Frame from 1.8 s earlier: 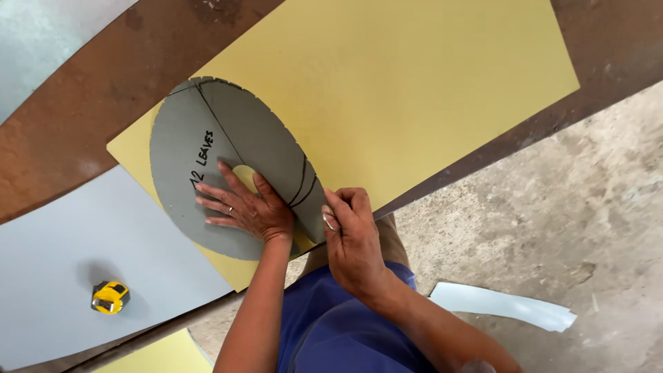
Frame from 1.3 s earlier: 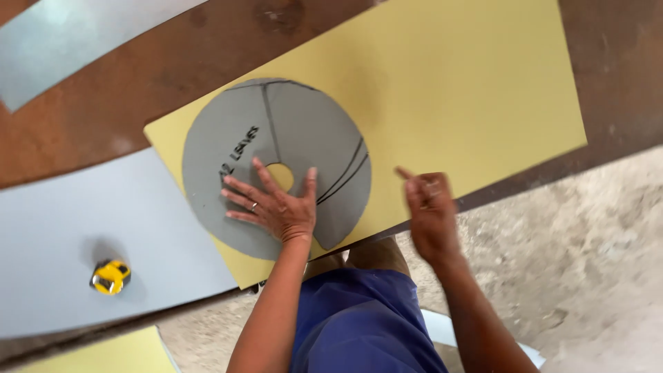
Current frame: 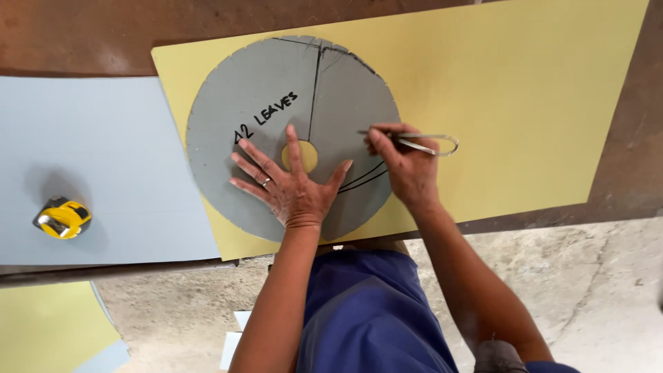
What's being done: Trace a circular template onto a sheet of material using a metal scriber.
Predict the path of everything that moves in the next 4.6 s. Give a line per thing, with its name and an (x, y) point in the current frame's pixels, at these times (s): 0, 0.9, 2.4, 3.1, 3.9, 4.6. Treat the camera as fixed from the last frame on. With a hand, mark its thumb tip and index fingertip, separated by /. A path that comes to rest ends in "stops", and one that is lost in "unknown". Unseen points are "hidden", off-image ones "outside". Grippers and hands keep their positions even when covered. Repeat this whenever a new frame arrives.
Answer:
metal scriber with loop handle: (412, 140) (355, 277) (367, 267) (379, 260) (392, 259) (404, 248)
right hand: (376, 133)/(376, 126) (342, 251)/(347, 250) (356, 239)/(361, 242) (367, 232)/(372, 235) (380, 224)/(385, 227) (392, 218)/(396, 221)

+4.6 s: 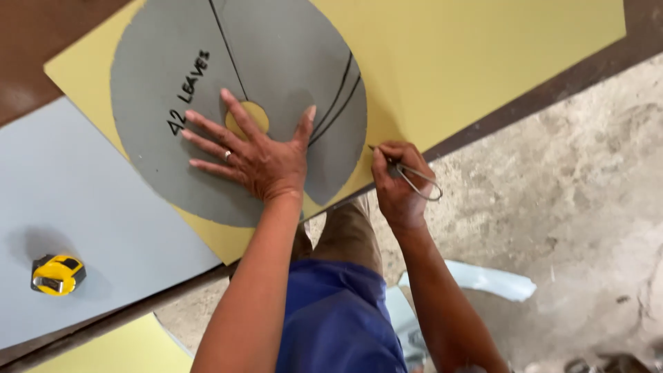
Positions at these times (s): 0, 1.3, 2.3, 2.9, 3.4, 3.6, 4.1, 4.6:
metal scriber with loop handle: (406, 172) (413, 128) (409, 83) (410, 67) (407, 48) (401, 49) (401, 30) (387, 27)
right hand: (379, 143)/(385, 145) (379, 112)/(384, 112) (374, 76)/(379, 77) (370, 53)/(376, 54) (365, 42)/(370, 45) (363, 37)/(367, 40) (358, 27)/(363, 32) (342, 12)/(347, 15)

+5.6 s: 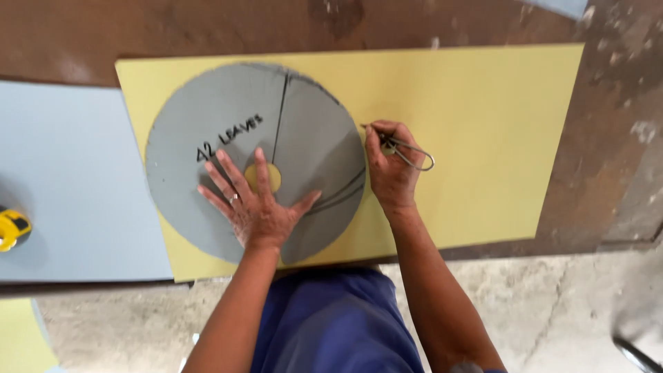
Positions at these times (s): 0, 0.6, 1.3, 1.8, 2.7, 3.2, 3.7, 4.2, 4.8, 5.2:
metal scriber with loop handle: (400, 147) (396, 130) (389, 113) (391, 116) (376, 99) (379, 100) (379, 92) (364, 68) (348, 75) (326, 52)
right hand: (373, 126)/(375, 127) (359, 116)/(364, 117) (352, 103)/(355, 105) (354, 103)/(358, 105) (342, 92)/(344, 94) (343, 91)/(345, 91) (344, 81)/(348, 81) (328, 72)/(332, 73) (311, 71)/(315, 72) (293, 58)/(298, 59)

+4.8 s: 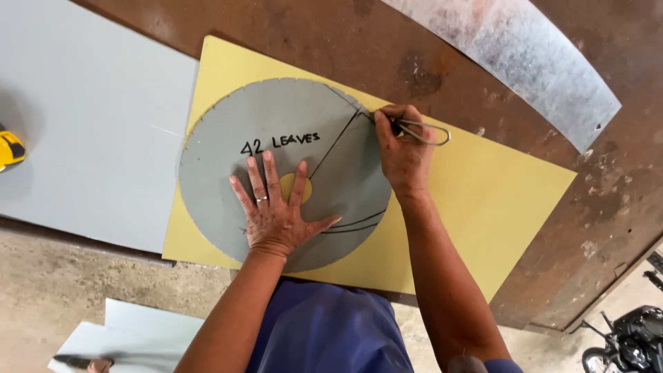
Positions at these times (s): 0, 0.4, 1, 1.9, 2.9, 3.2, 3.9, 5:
metal scriber with loop handle: (411, 126) (401, 100) (395, 95) (374, 79) (359, 70) (353, 78) (335, 65) (309, 75)
right hand: (379, 109)/(382, 111) (370, 92)/(373, 95) (362, 85)/(365, 89) (337, 77)/(342, 82) (318, 69)/(323, 74) (313, 70)/(318, 73) (296, 65)/(301, 68) (266, 73)/(271, 77)

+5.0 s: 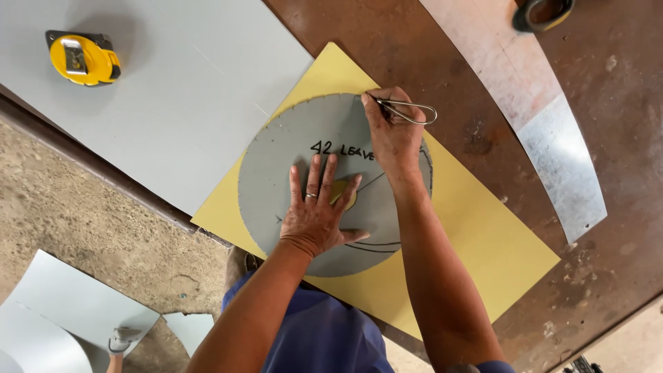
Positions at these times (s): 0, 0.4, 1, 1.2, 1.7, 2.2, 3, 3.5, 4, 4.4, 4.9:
metal scriber with loop handle: (400, 108) (397, 103) (383, 94) (380, 98) (368, 97) (362, 93) (349, 93) (329, 99) (320, 98) (315, 109) (310, 111)
right hand: (364, 93)/(367, 97) (358, 91)/(362, 94) (345, 88)/(351, 92) (342, 88)/(346, 91) (330, 90)/(334, 93) (326, 87)/(330, 88) (311, 90)/(315, 91) (294, 100)/(298, 101) (285, 106)/(291, 105) (280, 108)/(285, 109) (270, 115)/(274, 115)

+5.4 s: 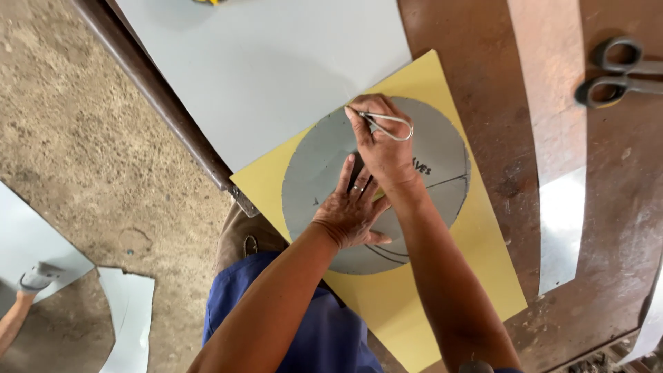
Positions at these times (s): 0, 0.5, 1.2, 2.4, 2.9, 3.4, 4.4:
metal scriber with loop handle: (381, 121) (375, 120) (372, 117) (346, 133) (342, 140) (337, 147) (334, 164)
right hand: (350, 106)/(354, 106) (339, 119)/(341, 120) (338, 112)/(341, 111) (311, 137)/(314, 133) (310, 135)/(313, 130) (302, 151)/(305, 146) (299, 163)/(302, 159)

